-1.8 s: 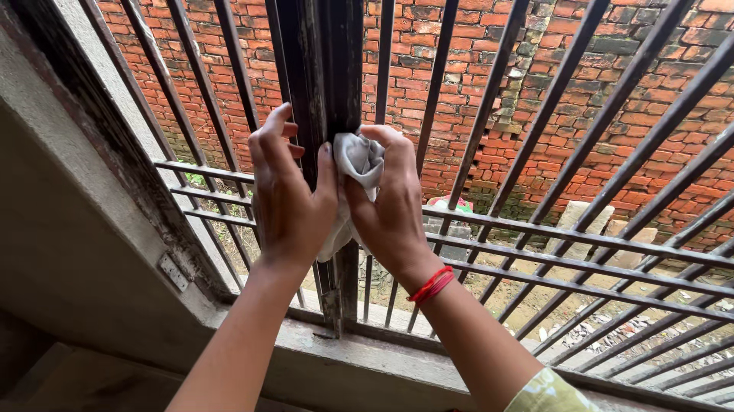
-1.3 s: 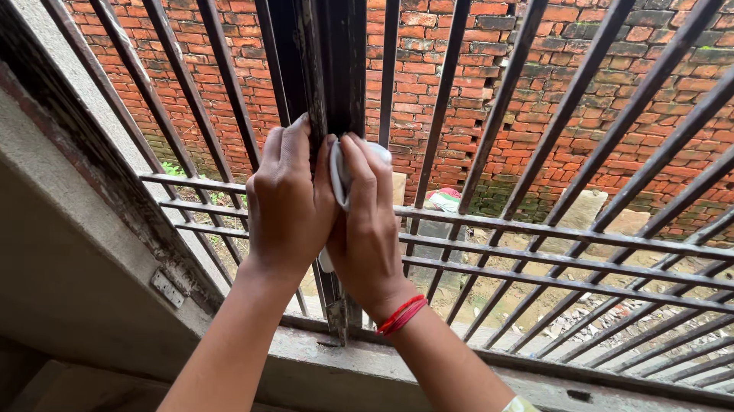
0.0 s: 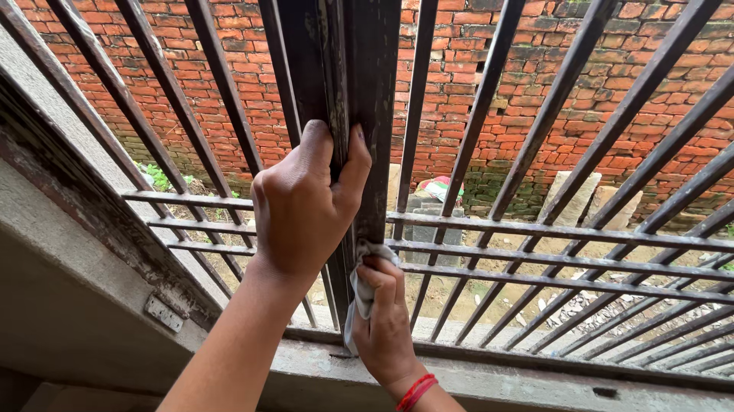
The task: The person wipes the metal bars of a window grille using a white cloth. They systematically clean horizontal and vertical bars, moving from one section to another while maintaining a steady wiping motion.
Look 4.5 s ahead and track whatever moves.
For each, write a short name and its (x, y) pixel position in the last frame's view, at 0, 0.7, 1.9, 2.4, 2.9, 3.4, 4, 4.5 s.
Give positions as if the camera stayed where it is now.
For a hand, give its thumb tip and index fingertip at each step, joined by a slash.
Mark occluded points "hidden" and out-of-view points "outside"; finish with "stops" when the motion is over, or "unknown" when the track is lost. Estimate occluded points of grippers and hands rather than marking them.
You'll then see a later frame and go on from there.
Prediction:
white cloth: (365, 286) (368, 218) (360, 287) (360, 241) (379, 283) (377, 273) (391, 271) (387, 277)
right hand: (361, 298)/(363, 267) (360, 209)/(373, 162) (353, 265)/(362, 242) (365, 251)/(362, 208) (369, 291)/(379, 255) (382, 273)/(389, 231) (398, 265)/(409, 243) (391, 280)/(395, 238)

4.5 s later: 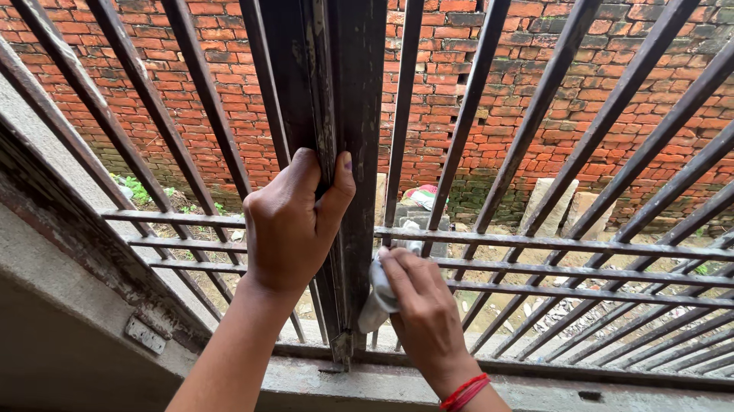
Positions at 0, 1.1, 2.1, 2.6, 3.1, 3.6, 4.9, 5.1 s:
white cloth: (380, 291) (361, 280) (364, 281) (377, 280) (380, 268) (392, 262) (409, 264) (410, 267)
left hand: (345, 157)/(326, 181) (342, 159)/(323, 184) (340, 158)/(321, 185) (347, 160)/(329, 182) (352, 158)/(332, 183) (351, 156)/(336, 178) (353, 153)/(341, 164) (354, 153)/(340, 163)
right hand: (383, 293)/(387, 251) (367, 260)/(379, 221) (389, 265)/(373, 220) (387, 267)/(387, 241) (395, 253)/(386, 219) (396, 238)/(387, 221) (415, 239)/(414, 220) (414, 241)/(415, 220)

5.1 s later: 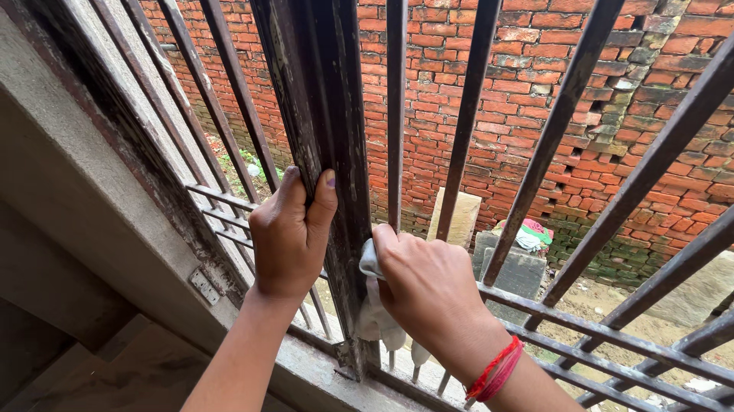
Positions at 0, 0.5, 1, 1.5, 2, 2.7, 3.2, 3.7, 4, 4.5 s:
white cloth: (376, 292) (404, 304) (399, 305) (379, 283) (380, 289) (382, 291) (377, 297) (368, 295) (370, 288) (380, 298)
right hand: (390, 269)/(394, 250) (415, 308)/(422, 275) (407, 305)/(412, 250) (396, 263)/(388, 234) (396, 248)/(391, 239) (398, 257)/(387, 241) (392, 249)/(384, 243) (392, 252)/(384, 227) (386, 255)/(384, 226) (393, 254)/(378, 237)

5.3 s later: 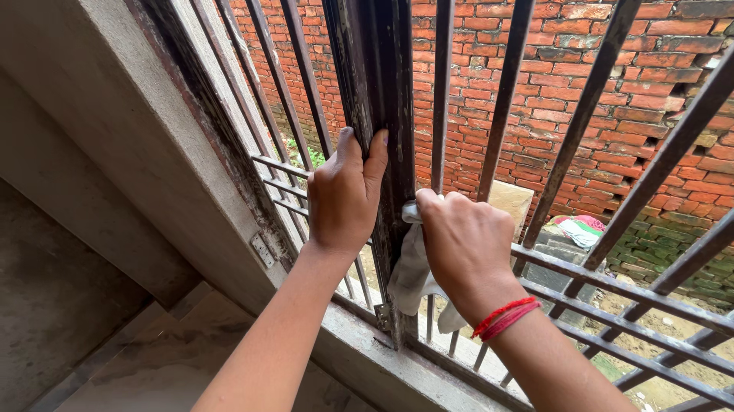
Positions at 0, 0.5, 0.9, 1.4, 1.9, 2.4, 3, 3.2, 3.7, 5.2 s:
white cloth: (412, 263) (415, 262) (474, 300) (428, 287) (404, 285) (403, 287) (432, 296) (433, 298) (423, 283) (426, 286)
right hand: (435, 208)/(438, 215) (437, 233)/(428, 204) (479, 289)/(499, 252) (434, 263)/(428, 209) (434, 248)/(419, 204) (429, 244)/(424, 210) (429, 230)/(435, 209) (430, 229)/(435, 209) (432, 227)/(436, 207) (414, 221)/(427, 216)

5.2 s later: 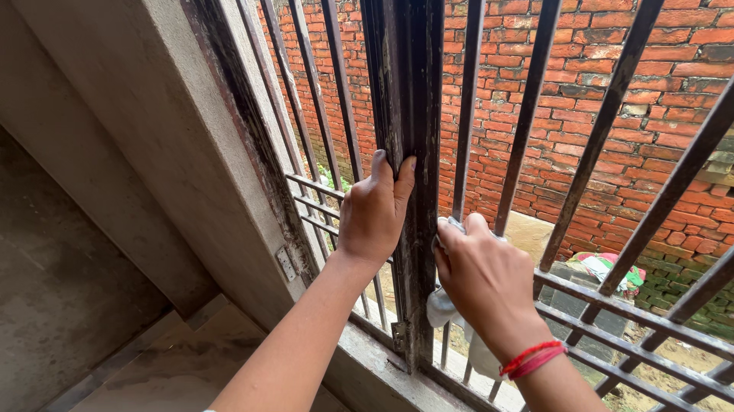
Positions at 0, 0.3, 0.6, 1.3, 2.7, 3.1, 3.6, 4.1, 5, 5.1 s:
white cloth: (447, 303) (461, 307) (464, 307) (467, 318) (446, 306) (435, 324) (442, 289) (456, 288) (424, 311) (426, 312)
right hand: (438, 241)/(450, 237) (445, 242)/(441, 224) (448, 238)/(443, 221) (445, 252)/(458, 233) (445, 278)/(448, 261) (435, 271)/(435, 259) (437, 272)/(441, 268) (456, 302)/(471, 271) (437, 269)/(432, 271) (436, 271)/(430, 270)

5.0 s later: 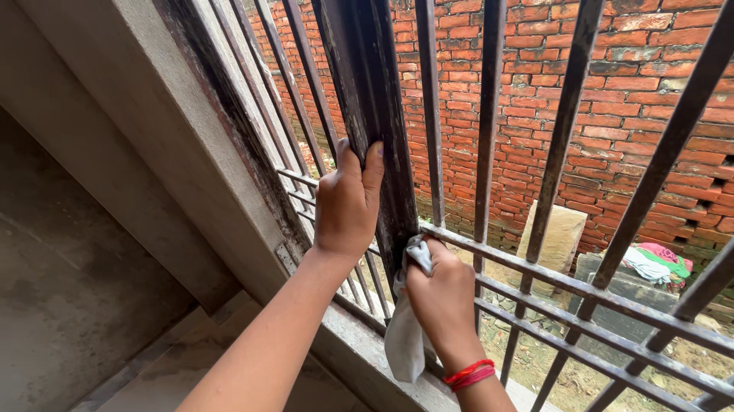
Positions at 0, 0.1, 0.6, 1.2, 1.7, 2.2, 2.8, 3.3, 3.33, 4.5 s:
white cloth: (407, 303) (409, 304) (415, 293) (417, 289) (397, 291) (401, 295) (410, 293) (442, 323) (441, 321) (410, 313)
left hand: (379, 151)/(364, 153) (378, 151)/(364, 155) (376, 149)/(361, 150) (375, 150)/(360, 151) (377, 152)/(363, 152) (380, 151)/(364, 150) (379, 153)/(360, 145) (384, 167)/(367, 162) (387, 176)/(370, 175) (398, 254)/(380, 246)
right hand: (420, 259)/(415, 261) (419, 261)/(415, 261) (420, 270)/(428, 240) (430, 270)/(430, 247) (401, 250)/(403, 243) (410, 248)/(413, 244) (417, 272)/(425, 239) (444, 311)/(458, 285) (445, 311)/(459, 284) (410, 266)/(414, 268)

